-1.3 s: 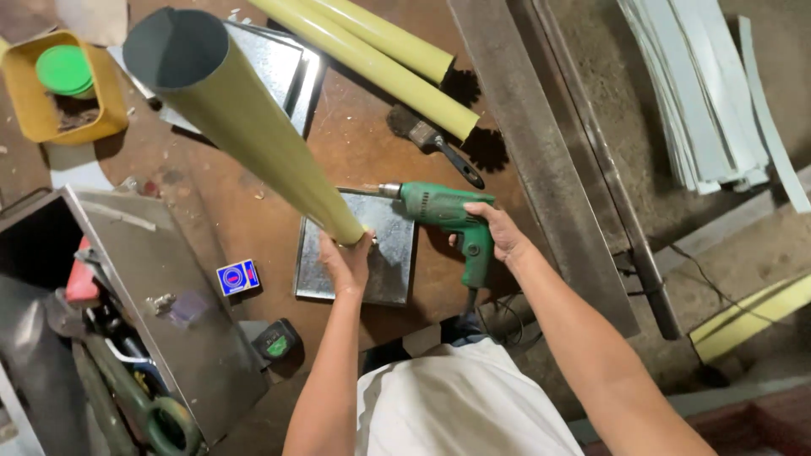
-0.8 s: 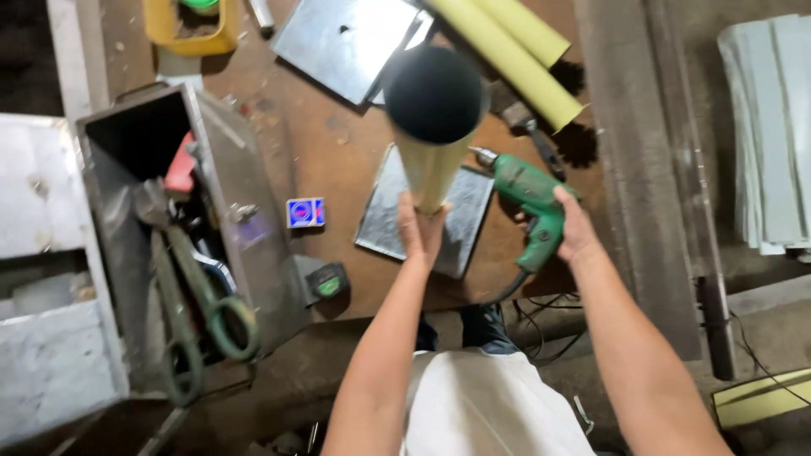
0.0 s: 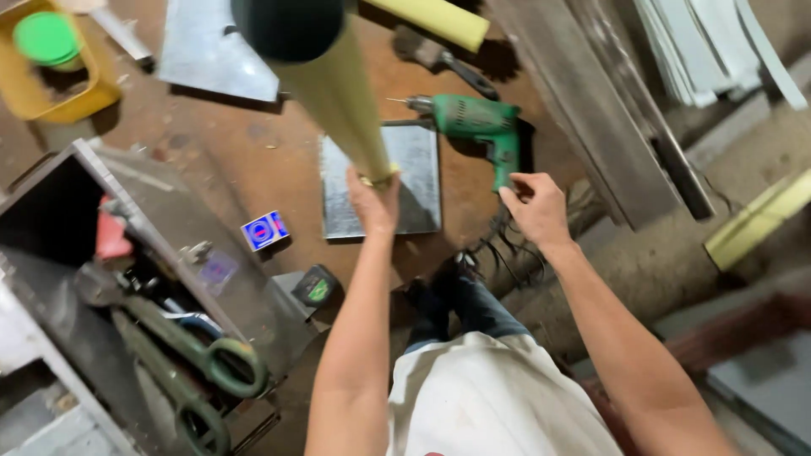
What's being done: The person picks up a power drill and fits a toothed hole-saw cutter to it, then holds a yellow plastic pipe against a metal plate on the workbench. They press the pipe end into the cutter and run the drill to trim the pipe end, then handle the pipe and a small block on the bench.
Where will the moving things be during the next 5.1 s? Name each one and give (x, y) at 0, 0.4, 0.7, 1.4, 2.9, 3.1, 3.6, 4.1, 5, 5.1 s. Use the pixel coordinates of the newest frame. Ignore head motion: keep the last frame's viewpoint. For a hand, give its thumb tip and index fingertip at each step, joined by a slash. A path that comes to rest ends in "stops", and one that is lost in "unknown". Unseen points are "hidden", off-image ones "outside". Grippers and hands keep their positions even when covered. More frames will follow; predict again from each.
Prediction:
left hand: (399, 175)/(361, 160) (380, 171)/(346, 156) (423, 199)/(397, 187) (747, 173)/(765, 150) outside outside (466, 25)/(456, 28) (451, 66)/(439, 72) outside outside
right hand: (505, 189)/(518, 175) (538, 211)/(540, 204) (560, 215)/(562, 209) (765, 172)/(785, 162) outside outside outside outside outside outside

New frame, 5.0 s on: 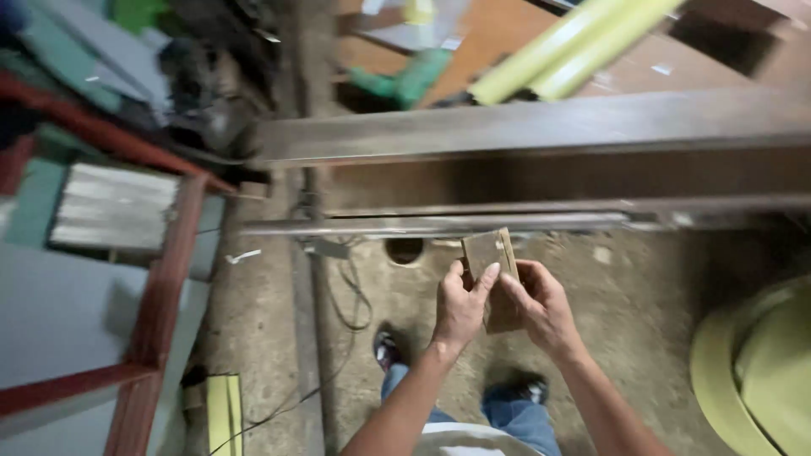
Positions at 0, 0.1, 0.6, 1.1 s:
small wooden block: (494, 279) (463, 270) (220, 170) (120, 39)
left hand: (494, 269)/(485, 265) (460, 266)/(458, 258) (198, 156)/(216, 177) (103, 21)/(125, 26)
right hand: (507, 280)/(503, 266) (475, 265)/(475, 254) (283, 140)/(304, 129) (231, 102)/(266, 61)

